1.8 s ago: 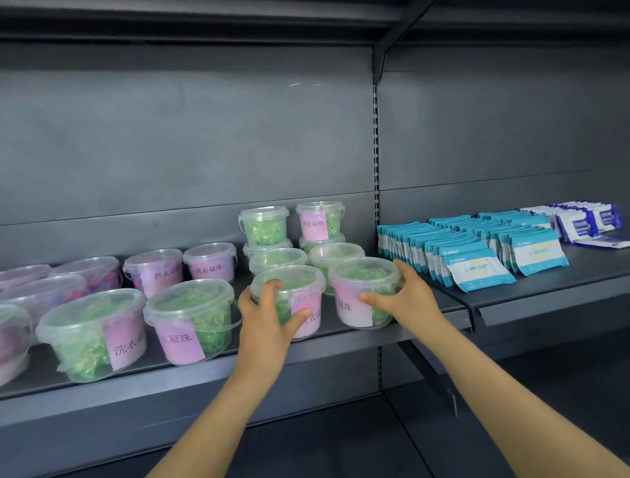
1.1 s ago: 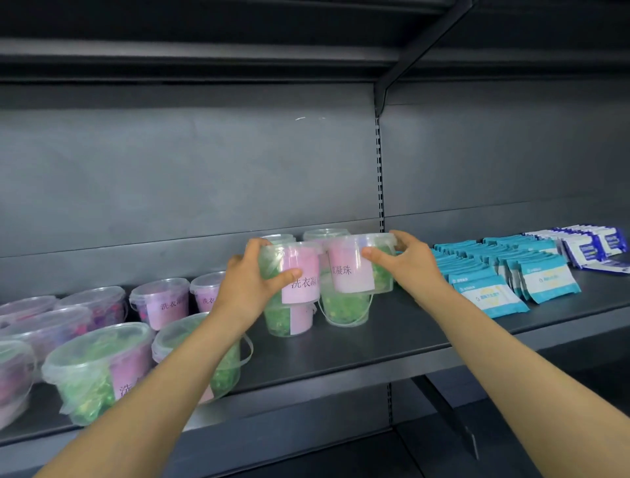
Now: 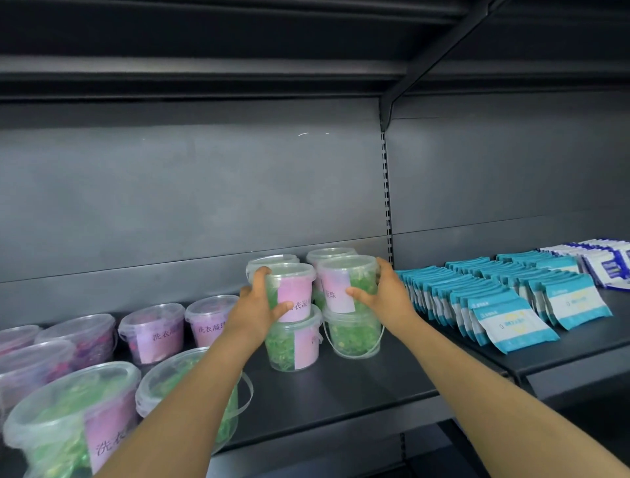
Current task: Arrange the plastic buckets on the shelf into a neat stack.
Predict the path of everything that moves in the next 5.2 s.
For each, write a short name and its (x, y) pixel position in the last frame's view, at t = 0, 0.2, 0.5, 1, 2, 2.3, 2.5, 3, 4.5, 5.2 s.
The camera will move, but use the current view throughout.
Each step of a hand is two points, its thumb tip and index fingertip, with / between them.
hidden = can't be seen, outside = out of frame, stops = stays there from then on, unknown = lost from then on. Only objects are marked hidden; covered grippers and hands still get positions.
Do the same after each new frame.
clear bucket of green pods with pink label: (192, 399) (192, 399) (192, 399) (192, 399) (196, 400) (241, 395) (301, 382) (385, 359) (367, 367) (367, 367)
clear bucket of green pods with pink label: (75, 424) (75, 424) (75, 424) (75, 424) (87, 425) (140, 417) (209, 397) (306, 373) (286, 381) (286, 381)
left hand: (290, 302)/(268, 272) (290, 303)/(268, 274) (272, 304)/(266, 271) (137, 314)/(137, 302) (66, 457)/(89, 395) (122, 429)/(138, 383) (197, 403)/(202, 362) (315, 386)/(291, 341) outside outside
right hand: (344, 291)/(369, 260) (344, 289)/(370, 262) (353, 290)/(371, 263) (298, 312)/(307, 282) (177, 418)/(202, 370) (228, 408)/(249, 361) (289, 388)/(304, 344) (380, 373)/(405, 318) (188, 448)/(225, 395) outside

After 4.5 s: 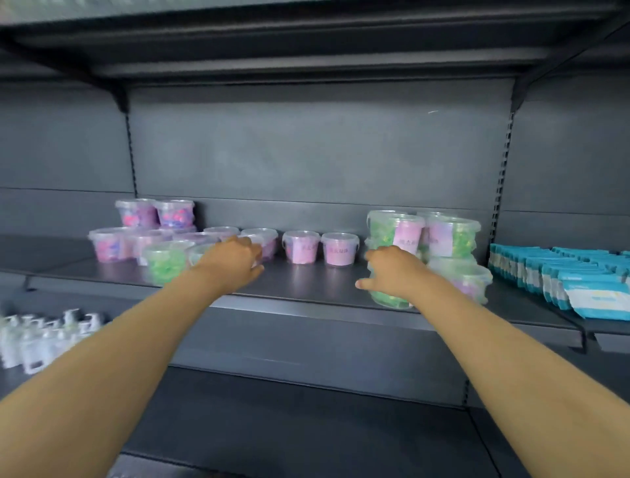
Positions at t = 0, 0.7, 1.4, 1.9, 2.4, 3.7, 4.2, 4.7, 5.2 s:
clear bucket of green pods with pink label: (168, 261) (168, 261) (171, 263) (170, 263) (210, 266) (400, 243) stops
clear bucket of green pods with pink label: (205, 258) (212, 265) (220, 267) (218, 267) (275, 274) (462, 247) stops
left hand: (262, 262)/(256, 254) (131, 251)/(135, 237) (167, 263)/(163, 245) (170, 263)/(158, 246) (208, 261)/(198, 241) (404, 249)/(377, 216) (419, 268)/(394, 242) (399, 275)/(381, 258) (401, 266)/(390, 250)
right hand: (355, 281)/(371, 268) (201, 263)/(223, 242) (203, 267)/(236, 246) (206, 263)/(240, 244) (267, 266)/(304, 245) (463, 251)/(496, 230) (417, 234)/(415, 208) (415, 236)/(406, 225) (386, 234)/(392, 228)

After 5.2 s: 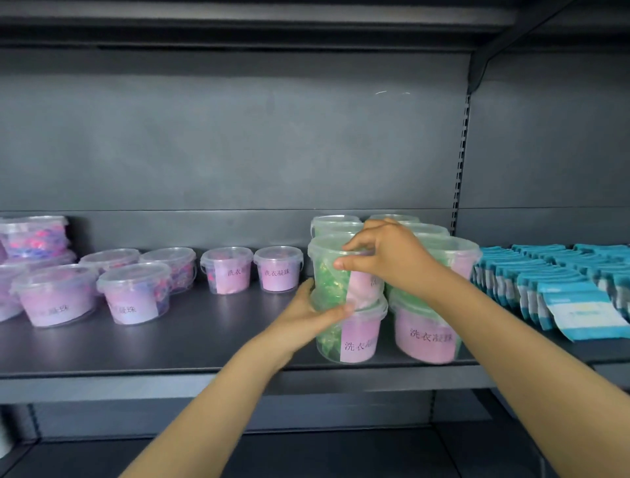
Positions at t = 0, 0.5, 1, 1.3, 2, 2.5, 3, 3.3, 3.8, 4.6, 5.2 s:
left hand: (355, 305)/(338, 279) (347, 317)/(338, 283) (340, 317)/(331, 285) (354, 314)/(330, 285) (359, 312)/(335, 283) (356, 312)/(333, 283) (336, 287)/(323, 276) (400, 241)/(394, 237) (479, 263)/(441, 241) (478, 266)/(457, 237) (455, 267)/(449, 241)
right hand: (330, 262)/(338, 249) (346, 270)/(338, 247) (354, 261)/(344, 249) (342, 264)/(343, 251) (360, 265)/(351, 247) (355, 265)/(352, 247) (420, 278)/(420, 254) (471, 307)/(476, 284) (418, 328)/(444, 281) (445, 324)/(461, 284) (446, 325)/(458, 293)

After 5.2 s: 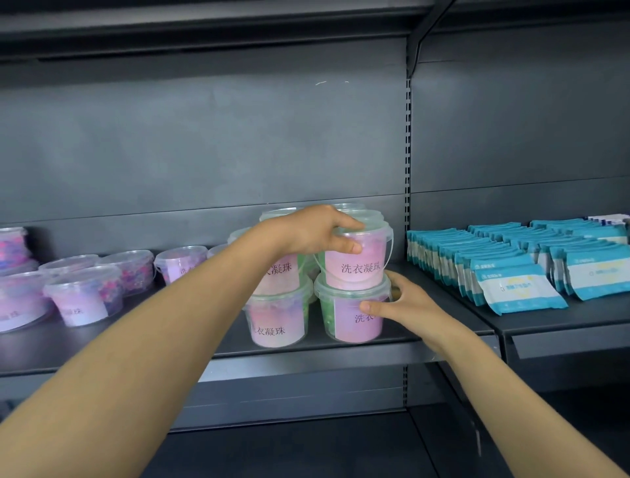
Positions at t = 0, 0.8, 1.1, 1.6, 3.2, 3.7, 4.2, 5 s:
clear bucket of green pods with pink label: (362, 216) (362, 216) (362, 216) (362, 216) (362, 216) (362, 216) (353, 224) (353, 226)
right hand: (360, 306)/(370, 274) (356, 306)/(372, 268) (354, 306)/(383, 280) (365, 310)/(377, 294) (288, 224)/(289, 225) (317, 210)/(313, 203) (353, 217)/(372, 221) (345, 217)/(348, 220)

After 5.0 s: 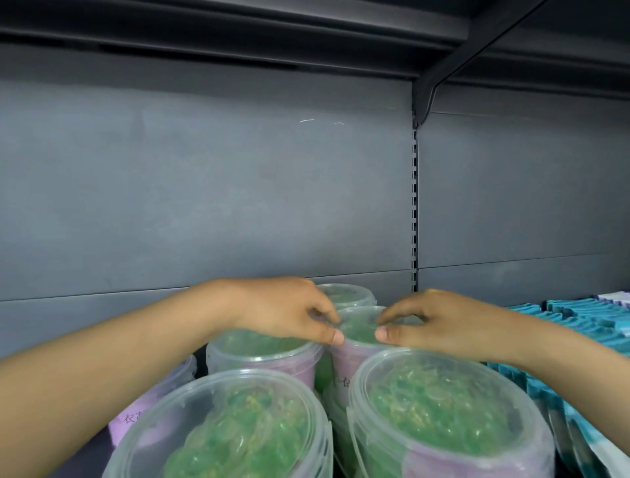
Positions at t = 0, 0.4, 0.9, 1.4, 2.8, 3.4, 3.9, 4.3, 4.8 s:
left hand: (344, 336)/(344, 324) (344, 337)/(346, 334) (331, 349)/(348, 331) (289, 314)/(289, 315) (233, 372)/(250, 342) (233, 362)/(241, 338) (244, 368)/(263, 338) (231, 364)/(238, 346) (229, 371)/(230, 347)
right hand: (370, 335)/(365, 330) (380, 341)/(362, 325) (366, 347)/(357, 335) (353, 336)/(336, 312) (195, 319)/(224, 313) (199, 311)/(252, 317) (200, 319)/(238, 318) (197, 307)/(256, 306) (199, 314)/(247, 311)

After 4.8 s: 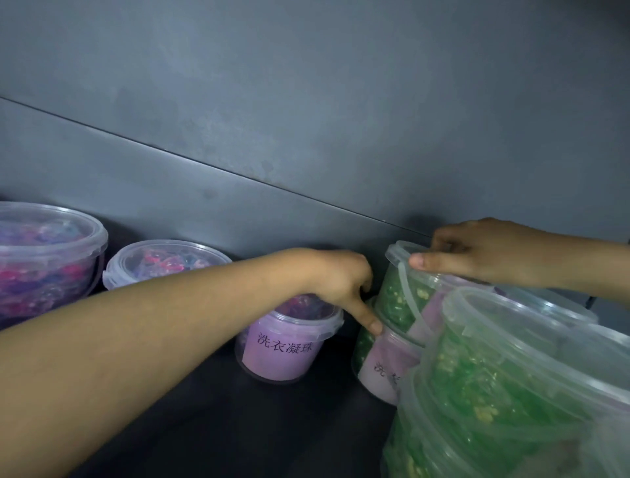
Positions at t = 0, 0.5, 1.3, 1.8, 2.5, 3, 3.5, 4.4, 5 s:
clear bucket of green pods with pink label: (425, 294) (424, 294) (428, 290) (422, 267) (422, 267) (422, 267) (422, 267) (422, 267) hidden
clear bucket of green pods with pink label: (388, 362) (388, 360) (392, 359) (387, 349) hidden hidden hidden hidden hidden
left hand: (383, 334)/(365, 300) (382, 340)/(373, 315) (393, 340)/(372, 333) (386, 341)/(377, 325) (567, 262)/(527, 236) (539, 297)/(492, 287) (530, 307)/(485, 283) (536, 283)/(489, 257) unknown
right hand: (417, 262)/(430, 273) (421, 265)/(417, 268) (475, 271)/(431, 272) (488, 314)/(442, 279) outside (532, 302)/(515, 289) (536, 302)/(513, 293) outside/(602, 296) unknown

